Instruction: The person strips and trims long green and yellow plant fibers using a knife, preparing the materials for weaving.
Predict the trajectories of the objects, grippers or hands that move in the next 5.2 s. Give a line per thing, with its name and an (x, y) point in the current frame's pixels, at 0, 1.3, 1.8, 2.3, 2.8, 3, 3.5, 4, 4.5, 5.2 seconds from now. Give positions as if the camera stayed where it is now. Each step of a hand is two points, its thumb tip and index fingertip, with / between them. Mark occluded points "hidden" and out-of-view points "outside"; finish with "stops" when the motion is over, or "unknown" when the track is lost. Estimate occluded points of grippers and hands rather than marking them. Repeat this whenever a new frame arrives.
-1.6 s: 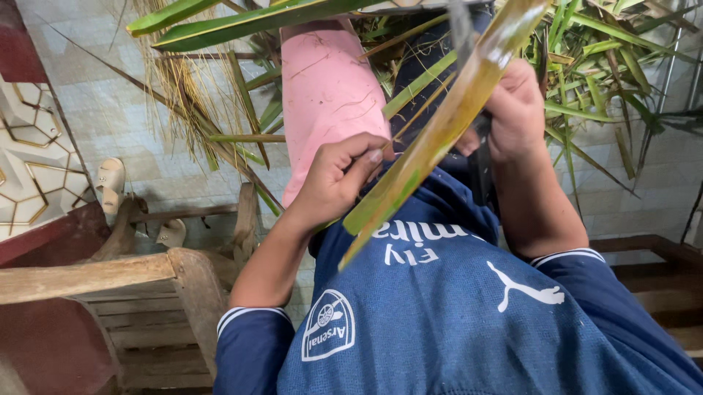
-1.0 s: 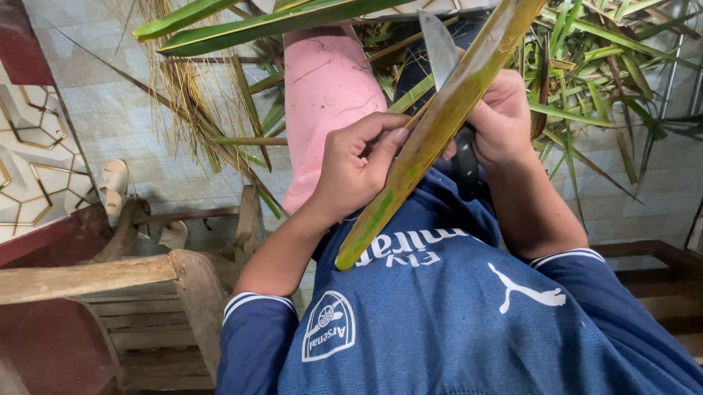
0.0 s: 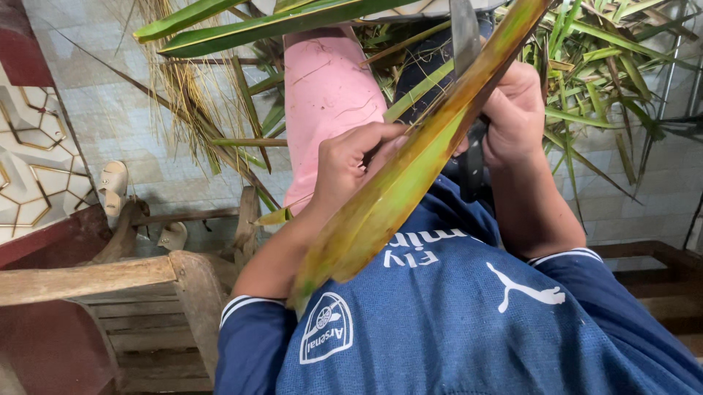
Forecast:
black-handled kitchen knife: (469, 93) (497, 90) (480, 108) (454, 114) (443, 120) (488, 104) (490, 106) (481, 108) (485, 108) (525, 96)
yellow-green palm leaflet with thin midrib: (445, 126) (443, 120) (447, 121) (427, 108) (434, 92) (452, 78) (452, 84) (450, 88) stops
yellow-brown palm leaf strip: hidden (310, 199) (290, 233) (248, 224) (202, 150) (197, 116) (285, 128) (286, 132) (270, 133) (276, 138)
left hand: (404, 138)/(414, 134) (382, 147)/(398, 137) (413, 145)/(425, 120) (398, 136)/(411, 123) (408, 123)/(418, 118) (395, 132)/(403, 128) (391, 132)/(399, 127) (408, 133)/(414, 124) (387, 136)/(393, 133) (357, 142)/(362, 143)
right hand: (466, 90)/(451, 96) (502, 78)/(490, 78) (475, 94)/(463, 95) (458, 101)/(439, 97) (443, 107)/(425, 95) (482, 74)/(468, 64) (493, 71)/(478, 45) (481, 82)/(466, 60) (489, 73)/(472, 48) (528, 49)/(522, 38)

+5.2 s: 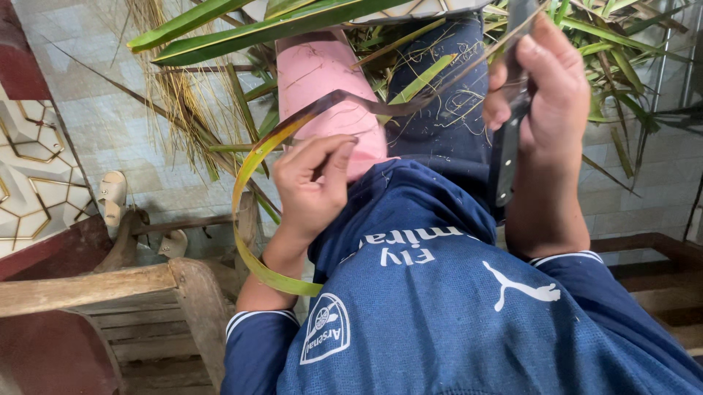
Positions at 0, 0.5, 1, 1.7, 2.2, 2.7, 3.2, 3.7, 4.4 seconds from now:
black-handled kitchen knife: (515, 93) (546, 98) (586, 68) (501, 76) (533, 55) (501, 71) (425, 138) (460, 104) (451, 124)
yellow-green palm leaflet with thin midrib: (439, 88) (419, 64) (421, 88) (443, 76) (424, 79) (435, 74) (407, 69) (423, 84) (417, 89)
yellow-brown palm leaf strip: (269, 143) (271, 135) (291, 117) (271, 132) (214, 195) (218, 191) stops
left hand: (350, 144)/(355, 145) (337, 127)/(344, 125) (343, 142)/(347, 134) (404, 115)/(408, 100) (324, 145)/(338, 133) (344, 108)/(340, 73) (382, 114)/(382, 109) (387, 133)/(390, 118) (367, 146)/(372, 130)
right hand: (516, 46)/(510, 36) (543, 65)/(530, 50) outside/(621, 11) (476, 38)/(468, 45) outside/(544, 3) (492, 15)/(476, 40) (416, 120)/(387, 77) (451, 87)/(435, 43) (446, 106)/(420, 70)

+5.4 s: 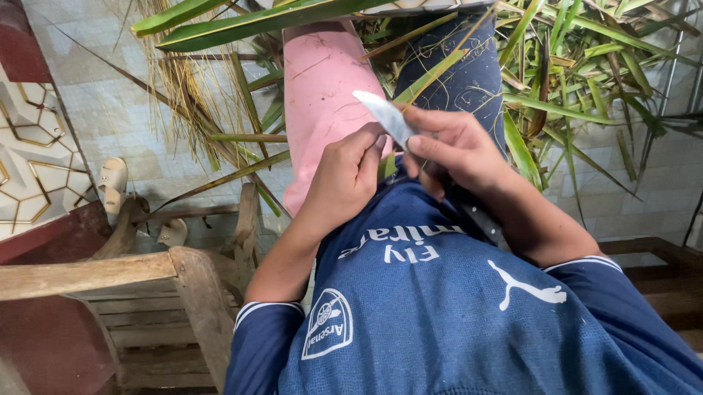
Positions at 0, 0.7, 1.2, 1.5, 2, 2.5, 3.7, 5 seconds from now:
black-handled kitchen knife: (431, 162) (494, 104) (447, 141) (498, 107) (467, 120) (436, 157) (496, 109) (457, 136)
yellow-green palm leaflet with thin midrib: (423, 88) (434, 93) (419, 94) (426, 95) (432, 96) (424, 111) (440, 104) (435, 112)
left hand: (380, 143)/(388, 147) (363, 161)/(384, 149) (343, 150)/(362, 132) (334, 162)/(357, 141) (397, 135)/(405, 125) (393, 142)/(407, 151) (380, 176)/(386, 149) (411, 140)/(417, 130)
right hand: (412, 143)/(388, 113) (485, 75)/(461, 32) (439, 119)/(416, 92) (485, 88)/(468, 66) (460, 107)/(448, 73) (424, 146)/(400, 109) (493, 87)/(471, 41) (454, 119)/(429, 103)

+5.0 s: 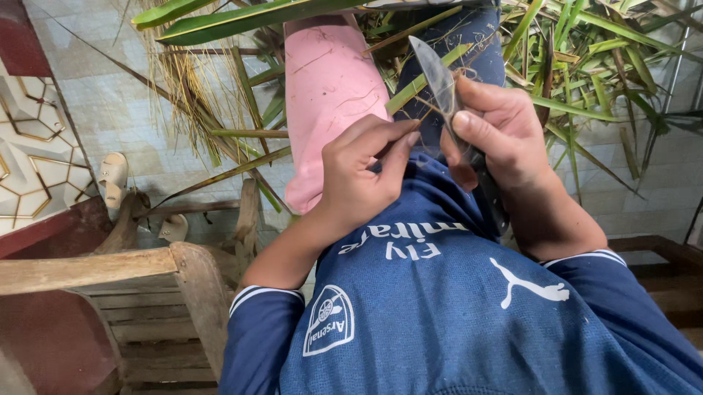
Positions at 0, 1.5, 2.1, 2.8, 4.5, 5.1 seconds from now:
black-handled kitchen knife: (459, 132) (494, 107) (500, 109) (520, 103) hidden (482, 79)
yellow-green palm leaflet with thin midrib: (436, 108) (437, 99) (443, 99) (452, 97) (384, 108) (294, 56)
left hand: (413, 136)/(418, 125) (379, 145)/(385, 143) (384, 142)/(392, 138) (389, 142)/(397, 138) (257, 183)/(267, 187) (233, 99)/(229, 78)
right hand: (455, 114)/(431, 98) (493, 87)/(469, 43) (501, 89)/(478, 41) (523, 83)/(499, 34) unknown

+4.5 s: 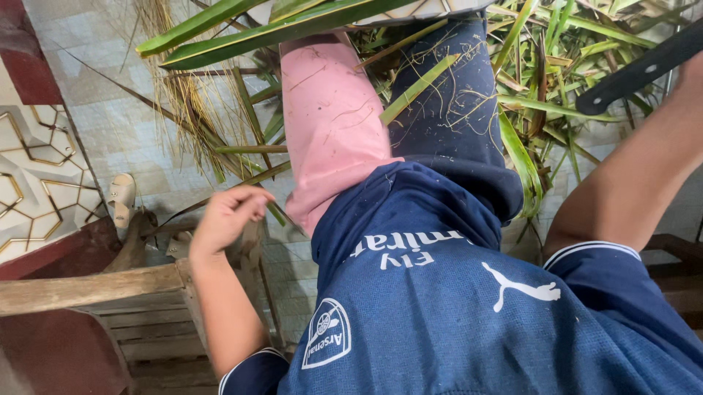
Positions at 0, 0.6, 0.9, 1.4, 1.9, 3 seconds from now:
black-handled kitchen knife: hidden (467, 89) (486, 78) (509, 72) (464, 106) (459, 130)
yellow-green palm leaflet with thin midrib: (379, 118) (287, 76) (408, 67) (436, 62) (404, 56) (435, 78)
left hand: (259, 196)/(269, 199) (232, 118)/(227, 99) (353, 120)/(361, 108) (404, 96)/(401, 72) (409, 77)/(411, 104) (421, 119)/(434, 119)

